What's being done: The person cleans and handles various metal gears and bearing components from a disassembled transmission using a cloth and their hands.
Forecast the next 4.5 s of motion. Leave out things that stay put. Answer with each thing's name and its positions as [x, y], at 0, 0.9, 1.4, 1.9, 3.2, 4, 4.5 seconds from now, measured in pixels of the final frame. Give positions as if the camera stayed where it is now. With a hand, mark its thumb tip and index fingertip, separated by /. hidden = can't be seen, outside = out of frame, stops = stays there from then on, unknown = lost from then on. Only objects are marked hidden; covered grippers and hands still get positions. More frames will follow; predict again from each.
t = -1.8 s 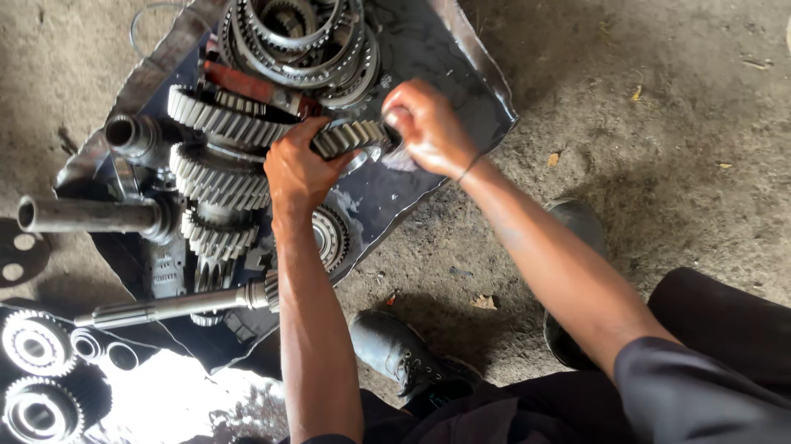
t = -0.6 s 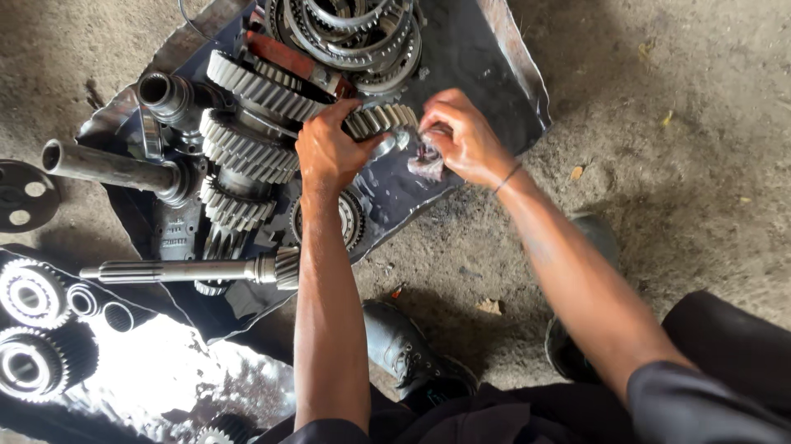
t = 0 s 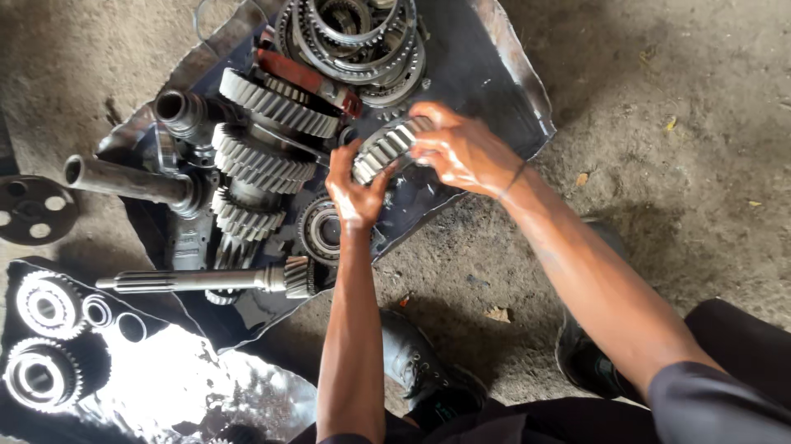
helical steel gear: [391, 147] [367, 149] [366, 158] [364, 157] [365, 158] [375, 146] [369, 147]
small wet grey cloth: [417, 161] [387, 141] hidden hidden [388, 170] [405, 157] hidden
left hand: [395, 166]/[364, 146] [383, 161]/[359, 128] [383, 167]/[359, 134] [383, 169]/[356, 134] [380, 165]/[356, 136] [382, 159]/[357, 129] [383, 160]/[360, 130]
right hand: [422, 164]/[412, 157] [382, 142]/[379, 137] [372, 142]/[368, 139] [371, 140]/[367, 137] [390, 153]/[384, 148] [403, 116]/[399, 112] [394, 128]/[394, 126]

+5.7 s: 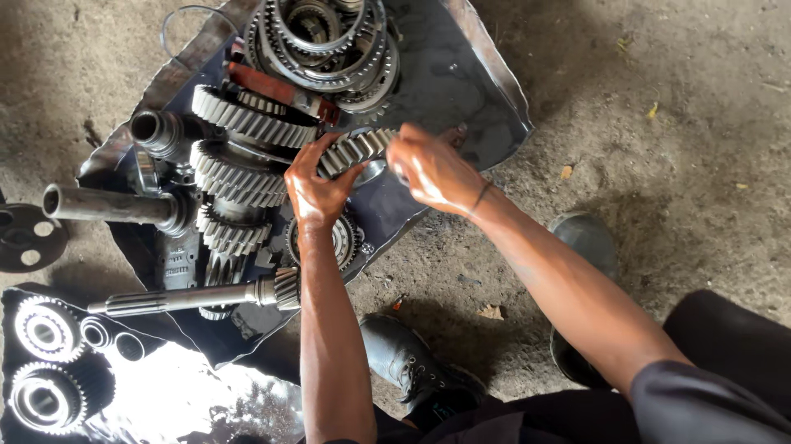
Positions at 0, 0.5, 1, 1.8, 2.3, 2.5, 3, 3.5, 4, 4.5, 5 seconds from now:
helical steel gear: [358, 153] [347, 147] [332, 140] [331, 138] [330, 157] [337, 144] [341, 148] [337, 142] [335, 139] [331, 168] [325, 133]
small wet grey cloth: [402, 176] [422, 104] [393, 95] [353, 124] [316, 107] [362, 63] [401, 108] [390, 85] [380, 110] [238, 173] [363, 80]
left hand: [366, 165]/[337, 135] [353, 158]/[314, 134] [338, 152]/[302, 138] [295, 141]/[308, 123] [301, 149]/[313, 135] [305, 150]/[314, 130] [307, 151]/[314, 133] [310, 148]/[315, 132] [301, 138]/[310, 123] [316, 139]/[322, 124] [335, 144]/[304, 120]
right hand: [401, 164]/[397, 161] [413, 105]/[415, 65] [404, 110]/[400, 63] [352, 128]/[348, 117] [308, 90]/[316, 88] [350, 52]/[364, 53] [416, 101]/[390, 68] [386, 79]/[386, 43] [374, 66]/[365, 93] [228, 192]/[218, 182] [347, 87]/[370, 87]

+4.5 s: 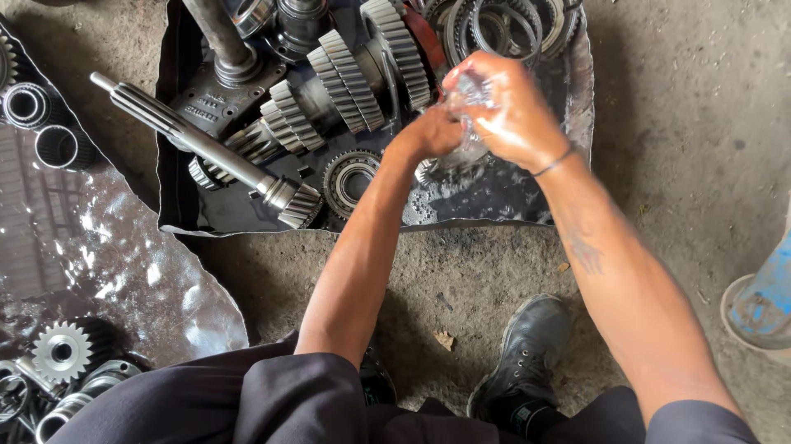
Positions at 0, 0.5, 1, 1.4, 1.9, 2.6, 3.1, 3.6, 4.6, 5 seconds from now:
helical steel gear: [452, 150] [486, 124] [477, 123] [477, 127] [489, 124] stops
small wet grey cloth: [471, 91] [538, 118] [521, 156] [502, 182] [478, 151] [464, 172] [463, 169] [564, 170] [504, 141] [496, 146]
left hand: [472, 121]/[476, 116] [486, 138]/[479, 101] [492, 129]/[480, 96] [488, 109]/[478, 101] [499, 103]/[490, 100] [494, 99]/[485, 100] [489, 92]/[481, 105] [489, 92]/[478, 112] [497, 92]/[480, 115] [498, 90]/[476, 117]
right hand: [446, 96]/[447, 83] [524, 111]/[535, 126] [536, 153]/[525, 122] [496, 163]/[493, 158] [477, 151]/[488, 135] [471, 150]/[458, 160] [470, 188]/[465, 172] [524, 173]/[528, 147] [499, 149]/[497, 137] [495, 140]/[503, 132]

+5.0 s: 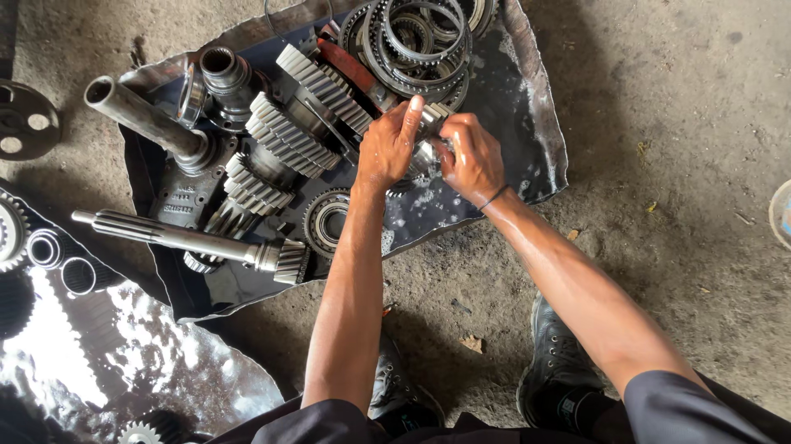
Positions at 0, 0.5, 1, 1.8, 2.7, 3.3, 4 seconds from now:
small wet grey cloth: [439, 149] [454, 157] [404, 205] [404, 188] [489, 149] [447, 119] [413, 204]
left hand: [416, 99]/[411, 126] [428, 111]/[422, 110] [422, 103]/[416, 106] [410, 94]/[423, 104] [421, 104]/[422, 109] [411, 100]/[414, 118] [421, 107]/[430, 113]
right hand: [437, 144]/[440, 134] [454, 145]/[460, 148] [413, 184]/[401, 191] [403, 190]/[396, 185] [487, 137]/[493, 125] [456, 136]/[458, 132] [408, 188]/[409, 189]

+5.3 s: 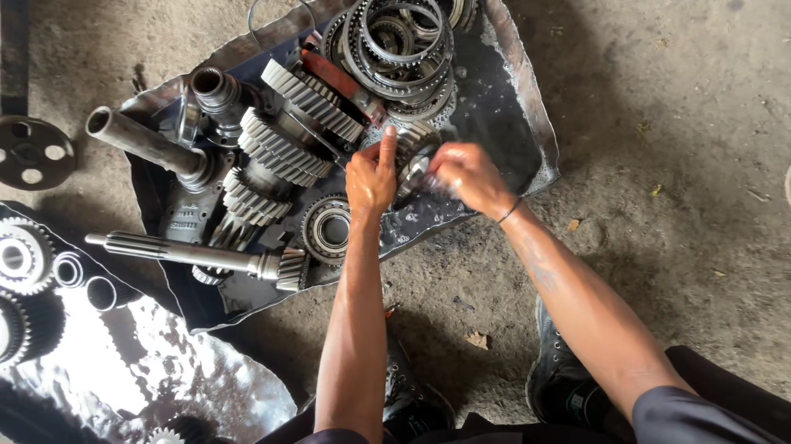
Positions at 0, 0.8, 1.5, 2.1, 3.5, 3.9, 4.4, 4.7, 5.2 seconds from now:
small wet grey cloth: [438, 180] [433, 144] [472, 151] [423, 165] [421, 199] [423, 178] [425, 170] [429, 163] [419, 185]
left hand: [389, 129]/[385, 143] [383, 127]/[387, 163] [382, 124]/[386, 150] [383, 118]/[388, 141] [385, 126]/[386, 142] [386, 123]/[386, 138] [384, 123]/[385, 140] [385, 126]/[385, 137] [376, 121]/[378, 137]
right hand: [440, 169]/[430, 171] [432, 143]/[434, 139] [477, 154]/[463, 128] [424, 167]/[423, 152] [418, 190]/[421, 199] [425, 168]/[424, 178] [434, 165]/[443, 153] [421, 168]/[429, 153] [421, 204]/[419, 197]

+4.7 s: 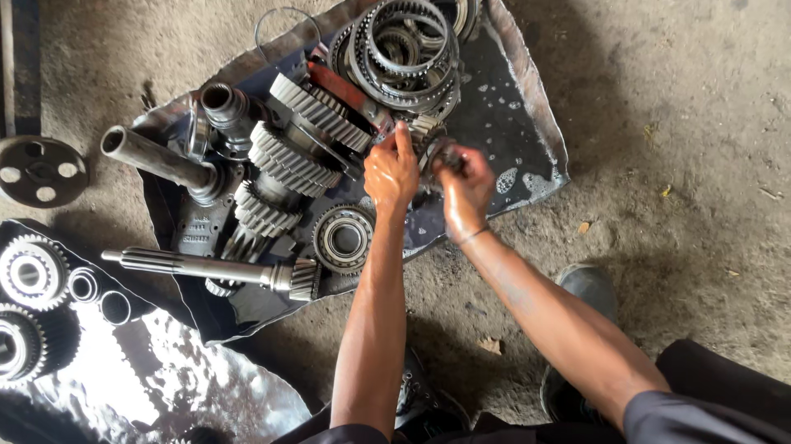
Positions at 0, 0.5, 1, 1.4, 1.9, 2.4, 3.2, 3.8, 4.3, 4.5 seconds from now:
helical steel gear: [426, 147] [420, 157] [421, 156] [419, 155] [403, 183] [401, 176] [397, 161] [419, 156] stops
small wet grey cloth: [445, 160] [434, 182] [479, 125] [478, 124] [385, 180] [369, 175] [483, 182] [483, 182] [506, 174] [507, 167]
thin toothed synchronizer ring: [408, 37] [408, 37] [408, 37] [408, 37] [408, 37] [408, 37] [400, 29] [521, 96] [526, 111] [520, 105]
left hand: [401, 123]/[401, 134] [392, 118]/[393, 134] [391, 117]/[394, 136] [388, 117]/[391, 128] [395, 138]/[402, 139] [430, 155]/[415, 143] [407, 161]/[399, 162] [425, 152]/[413, 157] stops
right hand: [437, 165]/[445, 150] [436, 201]/[435, 194] [485, 133]/[476, 108] [476, 122]/[468, 104] [367, 159]/[357, 168] [365, 174]/[389, 173] [391, 92]/[388, 77] [503, 162]/[504, 152] [519, 169]/[515, 168] [518, 160]/[515, 158]

